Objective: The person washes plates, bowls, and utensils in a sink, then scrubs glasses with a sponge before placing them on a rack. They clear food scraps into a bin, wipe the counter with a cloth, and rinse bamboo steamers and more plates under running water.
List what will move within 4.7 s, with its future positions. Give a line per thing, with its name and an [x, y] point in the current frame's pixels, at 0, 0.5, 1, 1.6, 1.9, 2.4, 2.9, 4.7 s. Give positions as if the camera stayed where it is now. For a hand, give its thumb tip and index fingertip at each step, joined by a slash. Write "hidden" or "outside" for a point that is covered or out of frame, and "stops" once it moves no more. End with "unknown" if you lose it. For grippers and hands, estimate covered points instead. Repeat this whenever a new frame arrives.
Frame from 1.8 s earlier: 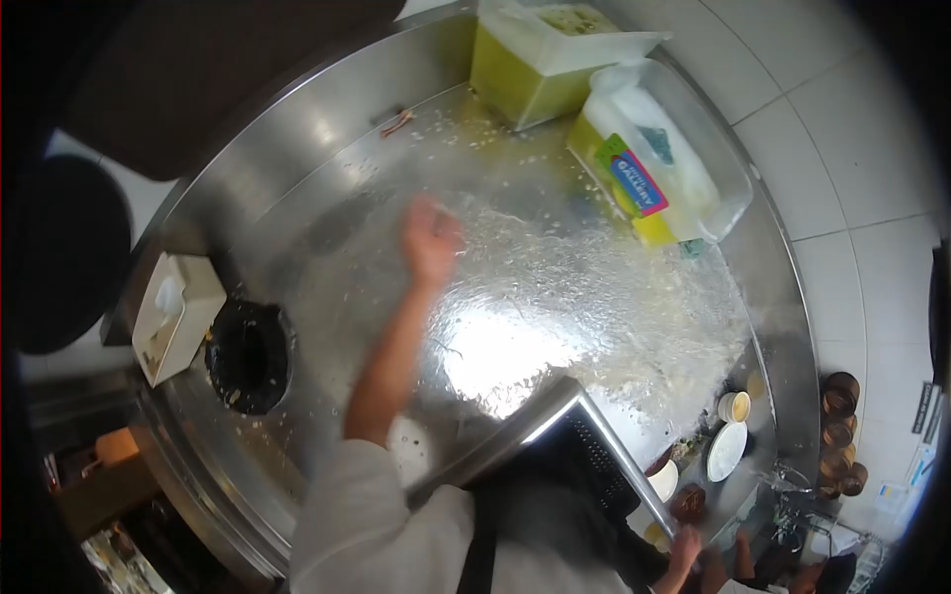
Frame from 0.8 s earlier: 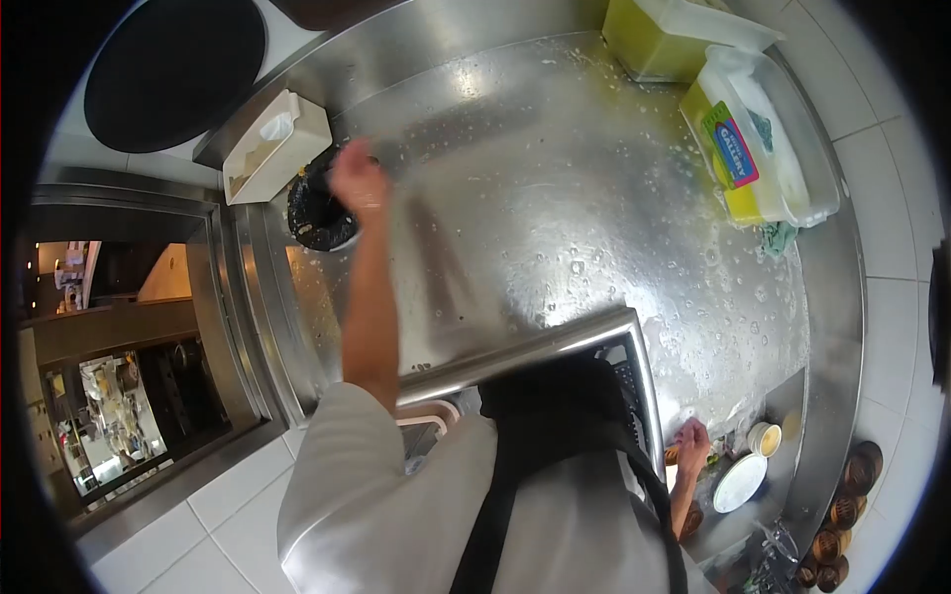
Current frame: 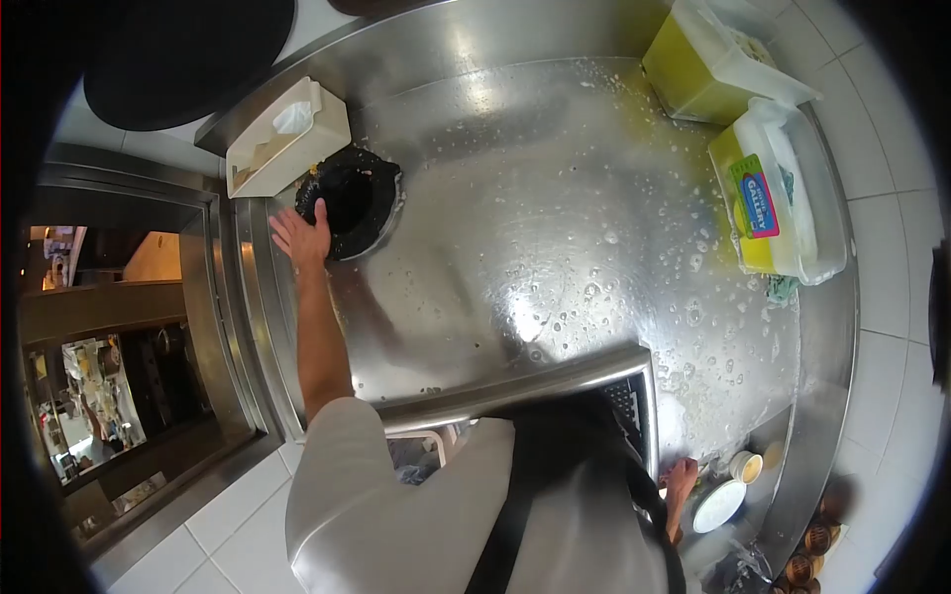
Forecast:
left hand: [324, 200]/[282, 205] [396, 212]/[368, 182] [611, 166]/[602, 155] [745, 261]/[743, 243] [799, 342]/[803, 321] [754, 463]/[759, 448] [326, 330]/[320, 332] [517, 252]/[512, 239]
right hand: [686, 456]/[682, 457] [688, 432]/[699, 422] [685, 446]/[691, 440] [666, 540]/[671, 537] [682, 514]/[689, 505] [678, 438]/[694, 414] [749, 478]/[747, 477] [741, 444]/[738, 446]

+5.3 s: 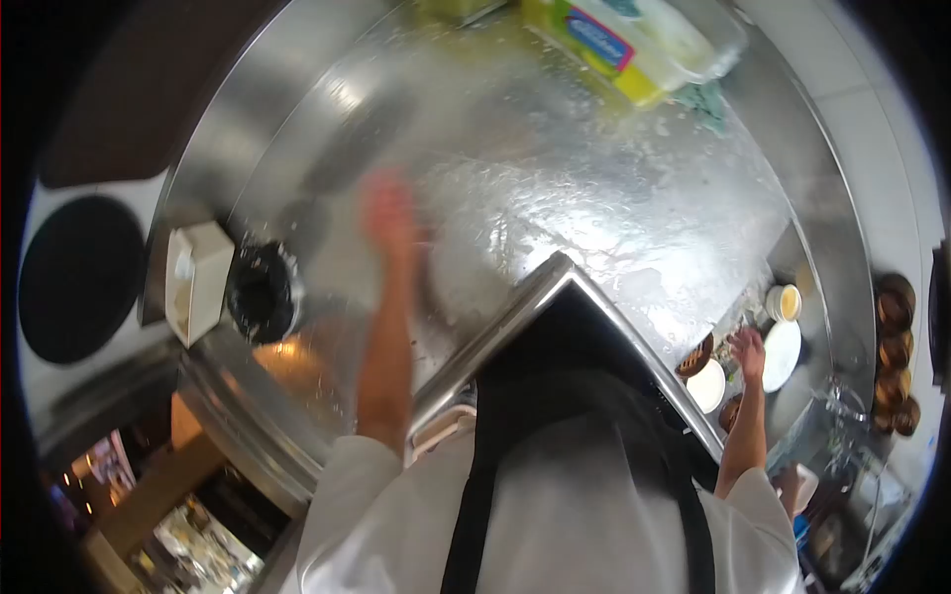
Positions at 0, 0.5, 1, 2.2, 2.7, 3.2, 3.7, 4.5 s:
left hand: [387, 192]/[379, 180] [511, 90]/[504, 86] [759, 166]/[751, 145] [312, 238]/[299, 225] [649, 183]/[653, 168] [777, 272]/[791, 249] [797, 312]/[806, 300] [376, 171]/[363, 167]
right hand: [747, 328]/[743, 325] [735, 428]/[735, 422] [733, 481]/[732, 476] [735, 361]/[738, 362] [730, 463]/[728, 461] [718, 459]/[717, 454] [693, 378]/[698, 358] [783, 351]/[782, 352]

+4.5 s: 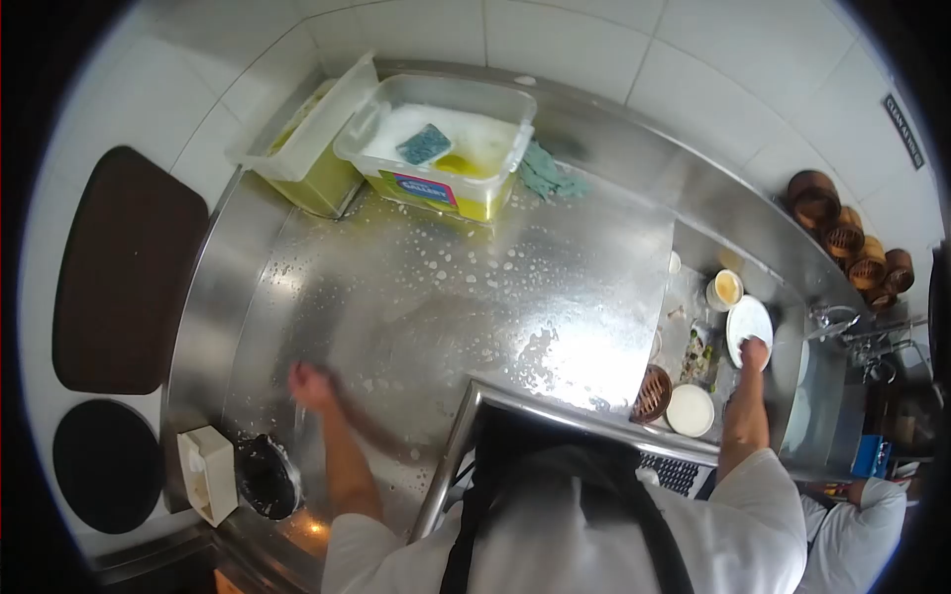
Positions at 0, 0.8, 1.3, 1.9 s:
left hand: [315, 364]/[305, 363] [446, 151]/[435, 141] [354, 311]/[336, 308] [729, 399]/[735, 386]
right hand: [743, 333]/[743, 335] [637, 378]/[643, 368] [667, 308]/[677, 300] [764, 393]/[763, 388]

